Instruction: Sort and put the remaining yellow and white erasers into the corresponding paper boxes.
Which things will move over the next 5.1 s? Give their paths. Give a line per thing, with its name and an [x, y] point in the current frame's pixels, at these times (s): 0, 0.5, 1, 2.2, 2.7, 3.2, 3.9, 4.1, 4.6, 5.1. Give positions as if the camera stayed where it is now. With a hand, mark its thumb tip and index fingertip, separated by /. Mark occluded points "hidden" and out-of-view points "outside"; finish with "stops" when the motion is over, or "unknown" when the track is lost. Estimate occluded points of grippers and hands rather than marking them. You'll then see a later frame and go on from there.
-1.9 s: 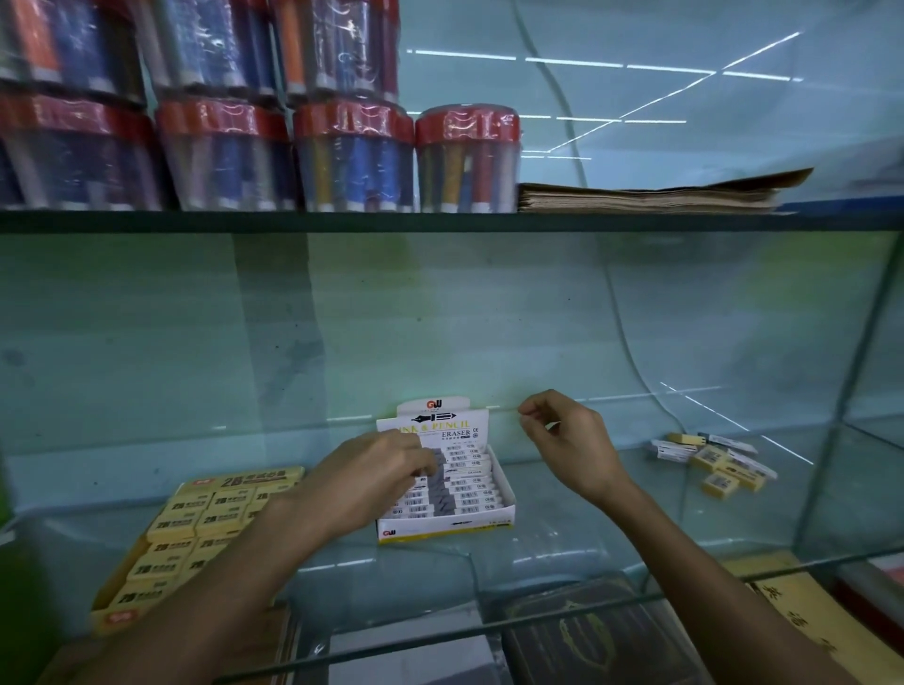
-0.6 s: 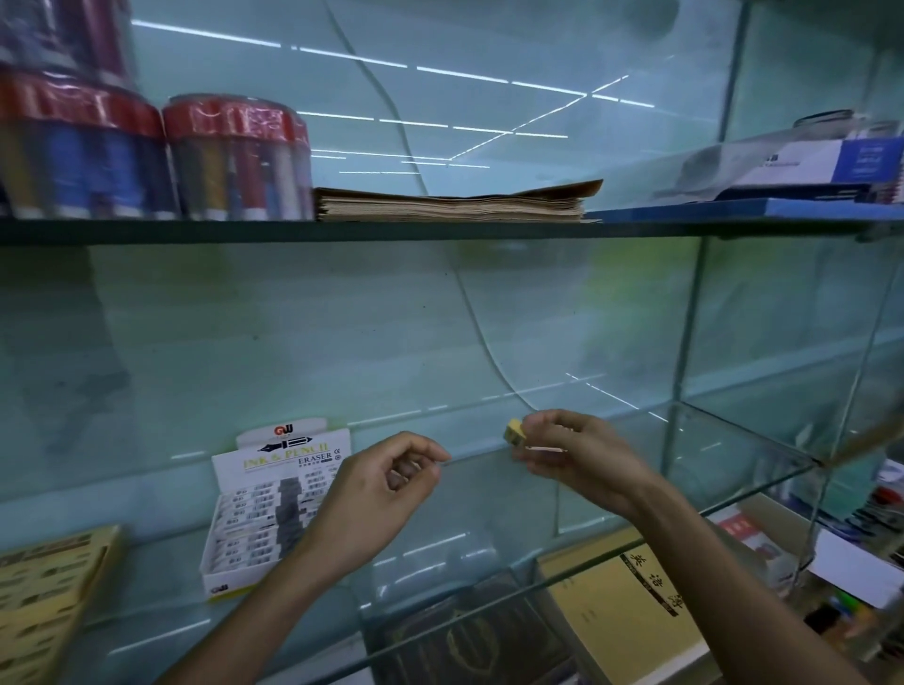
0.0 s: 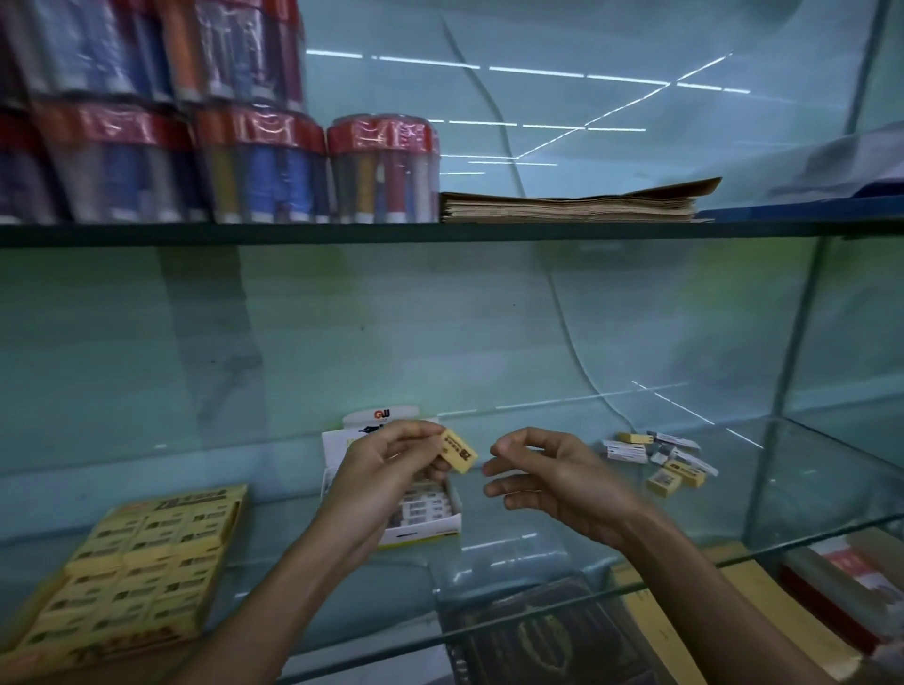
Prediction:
yellow 2B eraser: [456, 451] [375, 478] [227, 481] [61, 584] hidden hidden hidden hidden hidden hidden
yellow 2B eraser: [634, 438] [634, 438] [634, 438] [634, 438] [634, 438] [628, 429] [620, 417] [570, 417] [474, 443] [438, 456]
left hand: [437, 442]/[445, 435] [369, 457]/[365, 441] [236, 503]/[229, 472] [81, 581]/[89, 561] [317, 494]/[322, 485] [492, 488]/[492, 492] [513, 475]/[516, 479] [507, 468]/[512, 455] [462, 452]/[462, 447] [419, 466]/[421, 457]
right hand: [497, 446]/[489, 454] [386, 477]/[377, 447] [240, 485]/[246, 466] [183, 479]/[188, 469] [404, 468]/[402, 462] [625, 450]/[618, 439] [630, 412]/[626, 420] [585, 413]/[576, 418] [500, 452]/[488, 438] [449, 476]/[452, 440]

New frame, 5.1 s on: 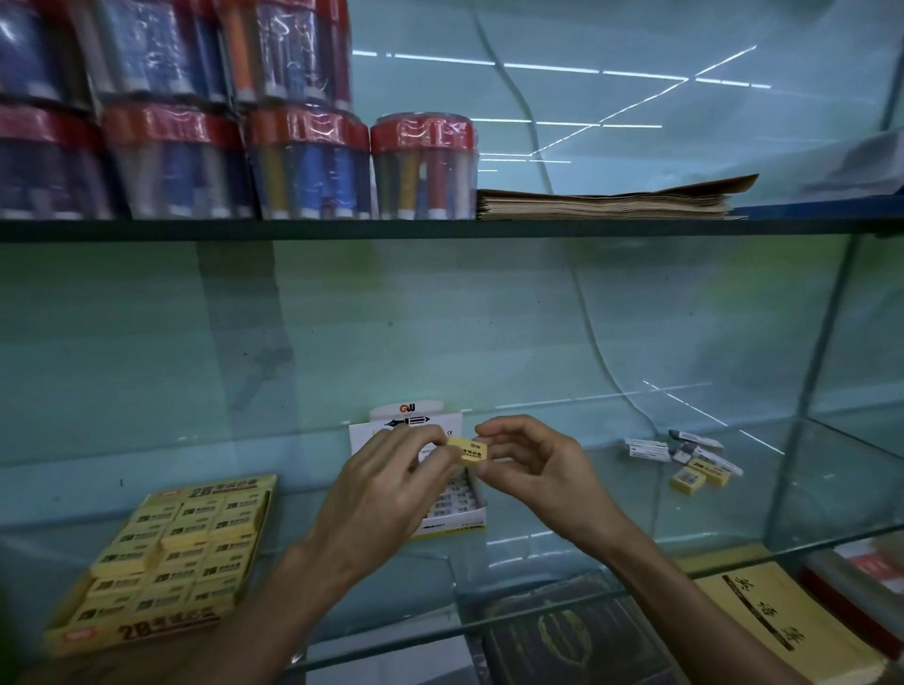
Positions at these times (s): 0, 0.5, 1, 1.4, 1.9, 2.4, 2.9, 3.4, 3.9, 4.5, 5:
yellow 2B eraser: [468, 449] [403, 466] [123, 555] hidden hidden hidden hidden hidden hidden hidden hidden
white and grey eraser: [647, 446] [647, 446] [647, 446] [647, 446] [647, 446] [647, 446] [618, 444] [588, 442] [472, 437] [445, 442] [441, 473]
left hand: [448, 459]/[449, 450] [356, 434]/[350, 412] [96, 427]/[116, 423] [38, 441]/[58, 433] [239, 427]/[248, 421] [499, 436]/[508, 433] [566, 416]/[575, 413] [489, 408]/[499, 407] [463, 446]/[458, 432] [425, 451]/[422, 440] [365, 427]/[366, 419]
right hand: [477, 469]/[480, 434] [426, 474]/[428, 458] [193, 537]/[201, 519] [169, 544]/[175, 532] [359, 477]/[356, 482] [559, 460]/[556, 460] [655, 455]/[655, 450] [604, 451]/[604, 442] [481, 451]/[480, 435] [445, 449]/[447, 435] [444, 476]/[438, 463]

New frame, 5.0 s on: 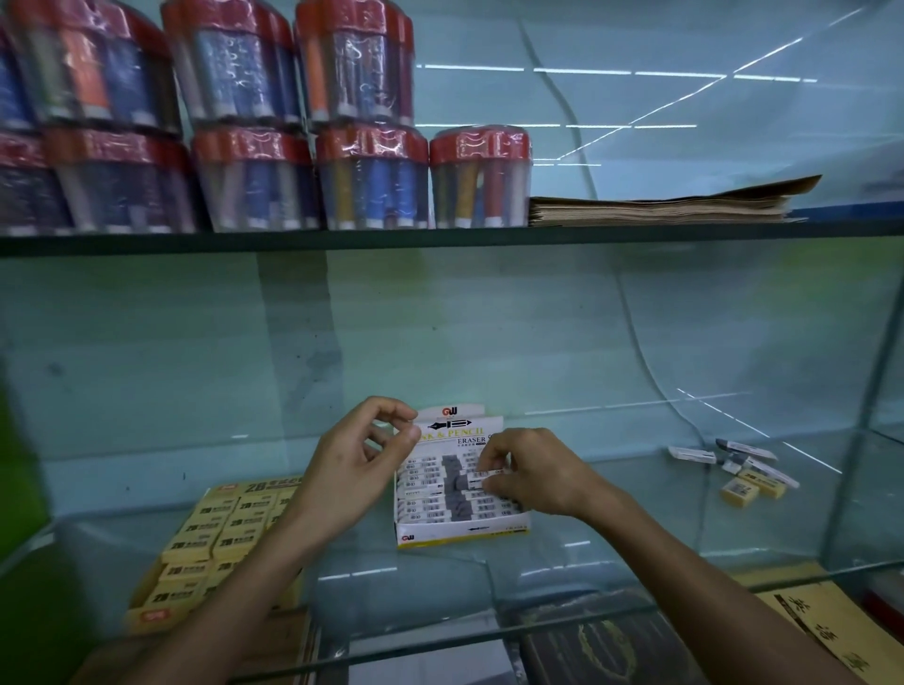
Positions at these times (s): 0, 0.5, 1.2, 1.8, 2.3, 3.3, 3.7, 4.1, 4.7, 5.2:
white and grey eraser: [691, 455] [691, 455] [691, 455] [625, 451] [540, 453] [443, 449] [441, 453] [435, 493] hidden hidden
left hand: [414, 428]/[415, 421] [437, 426]/[443, 420] [613, 459]/[622, 461] [606, 447]/[608, 441] [535, 452]/[535, 447] [435, 455]/[432, 445] [443, 458]/[438, 445] [433, 498]/[432, 487] [509, 459]/[510, 459] [654, 474]/[655, 476]
right hand: [487, 479]/[480, 466] [507, 466]/[509, 464] [708, 444]/[707, 433] [650, 456]/[647, 442] [560, 455]/[553, 450] [460, 438]/[453, 455] [453, 457]/[456, 442] [508, 431]/[508, 433] [592, 443]/[589, 443] [767, 442]/[758, 430]

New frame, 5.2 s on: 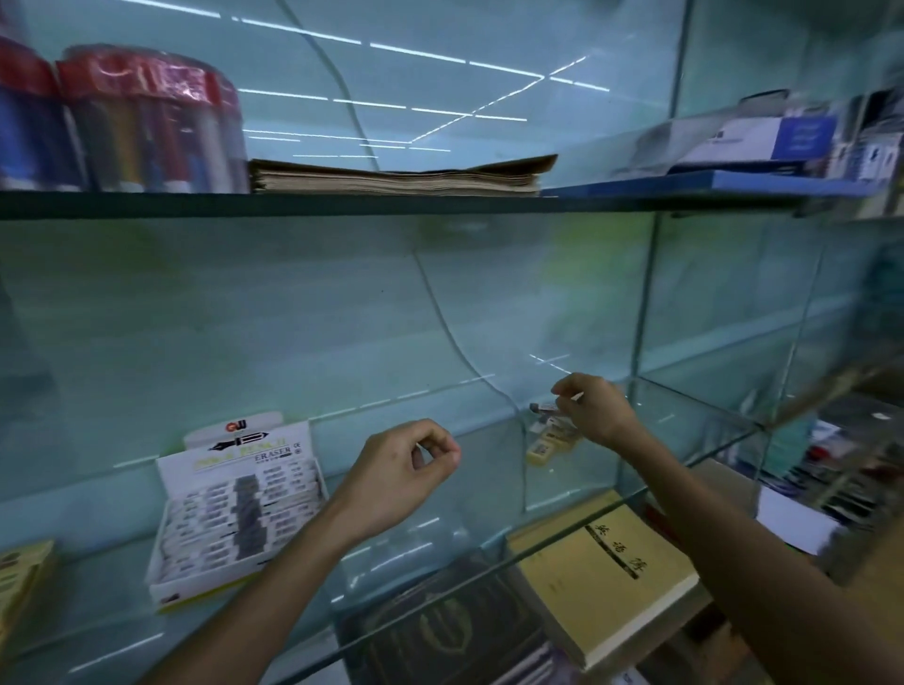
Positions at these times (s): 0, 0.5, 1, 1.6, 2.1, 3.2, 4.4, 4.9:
white and grey eraser: [545, 408] [544, 399] [426, 410] [298, 450] [266, 509] hidden hidden hidden
white and grey eraser: [565, 427] [565, 427] [565, 427] [565, 427] [565, 427] [565, 427] [471, 420] [285, 461]
left hand: [455, 455]/[456, 458] [449, 447]/[451, 448] [414, 416]/[412, 411] [298, 455]/[295, 438] [152, 475]/[156, 461] [372, 462]/[380, 457] [432, 438]/[433, 425] [266, 470]/[263, 467]
right hand: [561, 402]/[555, 392] [548, 396]/[549, 399] [448, 411]/[442, 410] [322, 451]/[314, 449] [275, 509]/[270, 496] [449, 450]/[449, 453] [481, 409]/[477, 396] [316, 447]/[311, 437]

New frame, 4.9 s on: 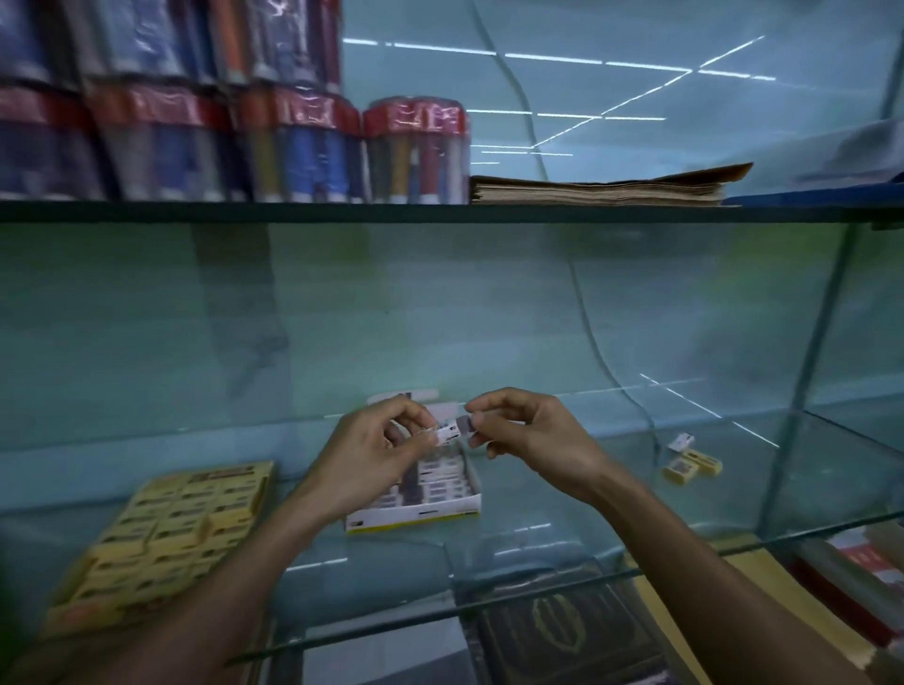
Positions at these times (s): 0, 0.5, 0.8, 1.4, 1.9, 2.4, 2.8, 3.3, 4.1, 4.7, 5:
white and grey eraser: [452, 431] [386, 480] [382, 486] hidden hidden hidden hidden hidden hidden hidden hidden
yellow 2B eraser: [702, 460] [702, 460] [702, 460] [702, 460] [706, 461] [683, 431] [565, 435] [465, 437] [217, 523] hidden hidden
left hand: [436, 436]/[435, 433] [381, 480]/[376, 474] [371, 488]/[373, 479] [490, 453]/[494, 456] [601, 446]/[605, 448] [595, 443]/[599, 442] [533, 422]/[537, 420] [434, 429]/[442, 429] [157, 456]/[168, 454] [187, 452]/[198, 450] [317, 447]/[321, 443]
right hand: [476, 424]/[470, 415] [456, 417]/[453, 413] [470, 418]/[465, 414] [564, 452]/[560, 449] [711, 470]/[699, 456] [686, 439]/[686, 425] [573, 453]/[572, 425] [476, 452]/[475, 431] [237, 520]/[231, 506] [253, 496]/[257, 489] [389, 473]/[385, 479]

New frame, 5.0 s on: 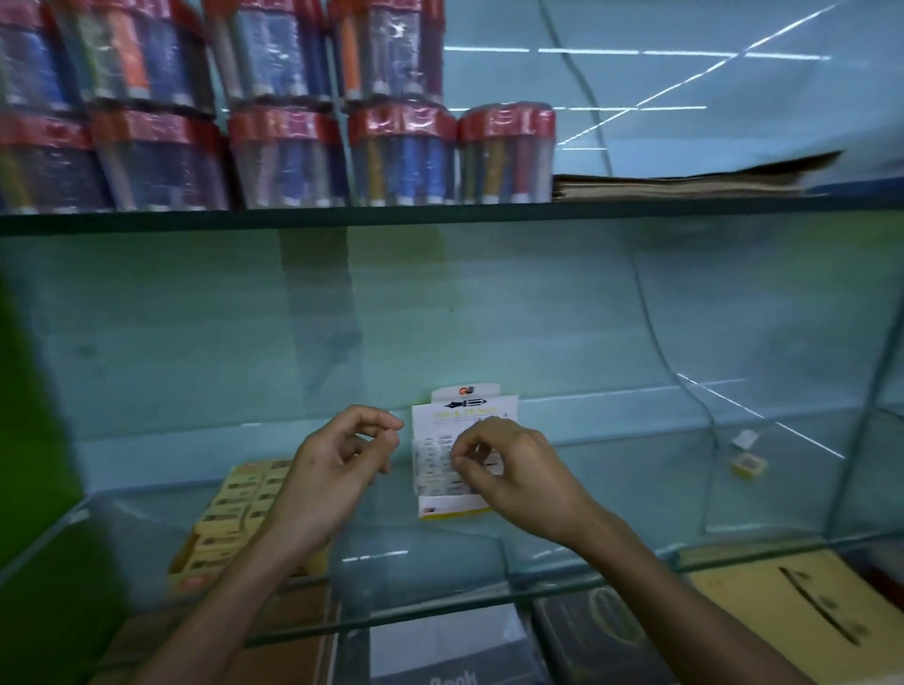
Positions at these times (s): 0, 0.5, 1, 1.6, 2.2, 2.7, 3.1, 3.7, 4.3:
yellow 2B eraser: [749, 466] [746, 461] [743, 456] [605, 441] [529, 409] [430, 431] [264, 492] [219, 519] hidden
left hand: [394, 436]/[399, 432] [597, 438]/[608, 433] [629, 433]/[638, 430] [608, 449]/[614, 438] [517, 415]/[512, 409] [356, 398]/[360, 394] [207, 401]/[214, 397] [147, 410]/[158, 404] [380, 395]/[385, 390]
right hand: [460, 462]/[457, 467] [684, 454]/[686, 442] [734, 458]/[747, 448] [618, 439]/[617, 435] [540, 430]/[542, 423] [435, 429]/[426, 421] [251, 512]/[250, 477] [183, 547]/[199, 515] [435, 468]/[435, 468]

